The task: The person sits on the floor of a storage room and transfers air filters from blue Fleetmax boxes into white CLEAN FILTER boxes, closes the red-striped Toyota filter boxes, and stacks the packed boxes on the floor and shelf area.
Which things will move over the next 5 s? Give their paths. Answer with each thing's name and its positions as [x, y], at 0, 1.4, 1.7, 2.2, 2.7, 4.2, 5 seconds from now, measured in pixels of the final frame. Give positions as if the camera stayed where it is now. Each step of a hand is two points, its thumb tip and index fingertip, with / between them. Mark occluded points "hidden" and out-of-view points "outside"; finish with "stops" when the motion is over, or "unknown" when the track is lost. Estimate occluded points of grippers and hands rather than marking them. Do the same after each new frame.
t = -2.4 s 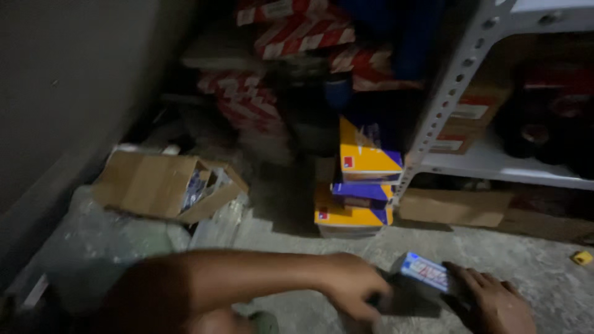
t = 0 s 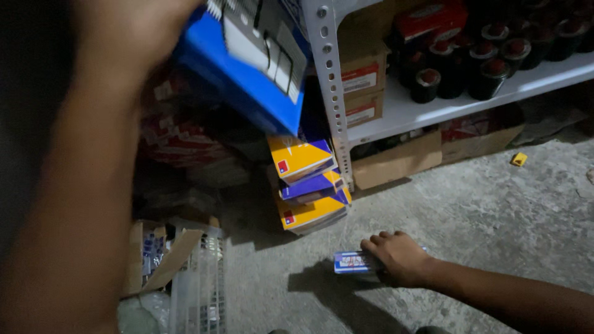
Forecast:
blue Fleetmax filter box: [355, 263] [470, 209] [465, 235] [457, 280] hidden hidden hidden
pair of blue Fleetmax filter boxes: [249, 60] [432, 256] [487, 205] [481, 217] [470, 224] [420, 218] [420, 218]
left hand: [169, 17]/outside [371, 253]/[352, 228] [433, 227]/[406, 193] [419, 228]/[402, 218] [429, 217]/[423, 215] [212, 68]/[167, 30] [226, 14]/outside
right hand: [382, 276]/[366, 248] [466, 237]/[450, 232] [572, 226]/[519, 205] [520, 209]/[528, 199] [504, 224]/[503, 213] [459, 219]/[470, 215] [457, 219]/[466, 213]

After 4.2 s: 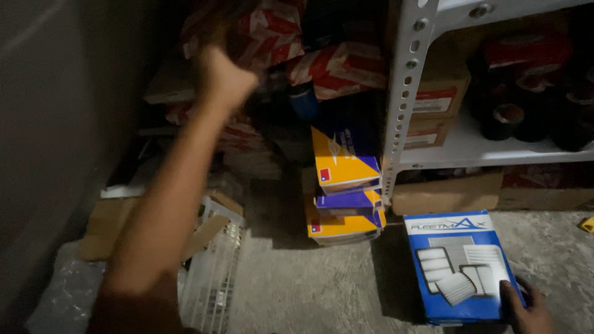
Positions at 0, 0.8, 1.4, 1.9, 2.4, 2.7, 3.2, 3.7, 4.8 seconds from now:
flattened red-striped Toyota carton: hidden hidden outside [270, 166] [275, 227] [285, 258] [281, 271] [273, 269] [328, 327]
red-striped Toyota filter box: hidden hidden hidden [369, 169] [267, 161] [289, 220] [281, 203] [269, 209] [253, 286]
left hand: [277, 63]/[245, 20] [303, 13]/outside [273, 23]/outside [298, 262]/[294, 235] [247, 239]/[213, 196] [243, 253]/[201, 219] [228, 234]/[228, 222] [238, 240]/[229, 229] [277, 247]/[266, 243]
right hand: [501, 274]/[514, 271] [499, 273]/[511, 269] [493, 276]/[508, 270] [397, 235]/[378, 198] [341, 254]/[347, 206] [349, 280]/[348, 226] [332, 257]/[353, 203] [335, 274]/[325, 237] [365, 300]/[356, 278]

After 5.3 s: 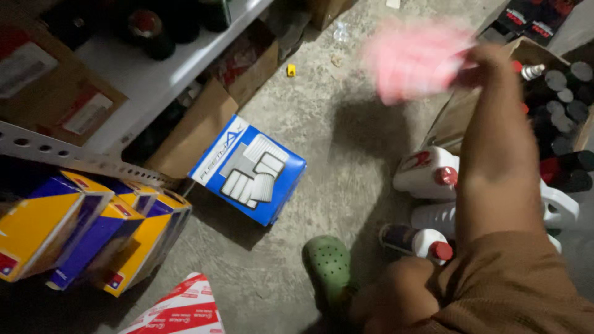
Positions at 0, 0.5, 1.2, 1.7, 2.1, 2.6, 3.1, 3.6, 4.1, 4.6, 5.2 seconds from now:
red-striped Toyota filter box: outside [171, 307] [227, 241] [257, 229] [253, 228] [240, 153] [315, 158] hidden hidden hidden [212, 193]
red-striped Toyota filter box: hidden hidden hidden outside hidden [256, 219] [267, 159] [267, 178] [255, 172] [253, 172] [253, 165]
right hand: [439, 70]/[442, 60] [297, 132]/[290, 124] [238, 185]/[232, 183] [259, 186]/[261, 172] [251, 186]/[253, 173] [269, 134]/[263, 141] [294, 117]/[278, 137] [278, 136]/[281, 137] [278, 143]/[273, 128] [273, 146]/[265, 121] [273, 138]/[268, 122]

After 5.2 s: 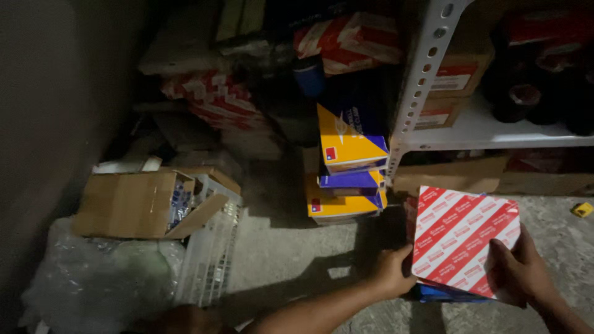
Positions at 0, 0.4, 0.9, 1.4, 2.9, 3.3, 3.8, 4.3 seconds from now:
red-striped Toyota filter box: [466, 241] [478, 244] [457, 250] [455, 242] [519, 242] [469, 253] [465, 255] [472, 247]
left hand: [419, 275]/[417, 250] [408, 266]/[406, 247] [408, 262]/[400, 244] [403, 251]/[400, 231] [401, 258]/[396, 240] [402, 256]/[398, 244] [432, 287]/[413, 232] [240, 76]/[258, 78]
right hand: [493, 241]/[502, 226] [513, 243]/[516, 222] [493, 253]/[505, 224] [502, 242]/[515, 220] [581, 237]/[583, 229] [530, 250]/[534, 242] [514, 250]/[528, 236] [491, 232]/[514, 223]

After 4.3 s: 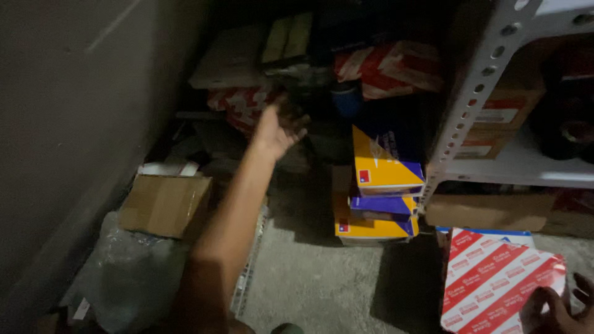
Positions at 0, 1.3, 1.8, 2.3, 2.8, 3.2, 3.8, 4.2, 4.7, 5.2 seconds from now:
white CLEAN FILTER box: [227, 60] [227, 60] [231, 48] [258, 107] [307, 187] [293, 220] [303, 224] stops
left hand: [282, 95]/[298, 97] [232, 84]/[237, 84] [224, 49]/[236, 42] [216, 149]/[226, 133] [252, 201]/[260, 186] [253, 190]/[265, 171] [258, 191]/[270, 173] [267, 196]/[278, 177] [264, 192]/[276, 174] [262, 187]/[276, 169]

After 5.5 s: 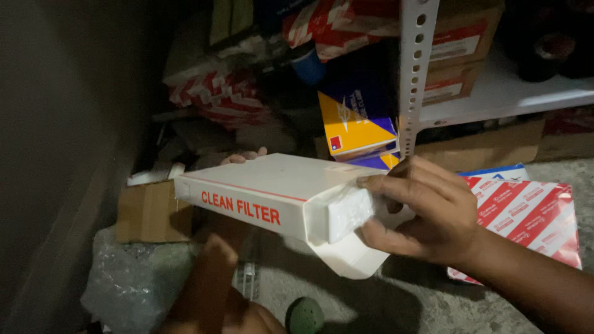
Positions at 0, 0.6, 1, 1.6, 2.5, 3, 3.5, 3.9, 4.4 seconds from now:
white CLEAN FILTER box: [274, 193] [271, 190] [330, 214] [424, 212] [419, 193] [427, 200] [395, 180] [346, 267] [192, 143]
left hand: [226, 185]/[242, 161] [233, 179]/[240, 164] [282, 191]/[278, 178] [337, 226]/[322, 203] [322, 213]/[315, 206] [304, 230]/[312, 204] [340, 232]/[336, 194] [335, 255]/[327, 198] [143, 140]/[147, 135]
right hand: [364, 217]/[370, 180] [367, 231]/[349, 195] [399, 208]/[391, 176] [443, 206]/[444, 181] [496, 192]/[507, 168] [499, 171]/[514, 146] unknown

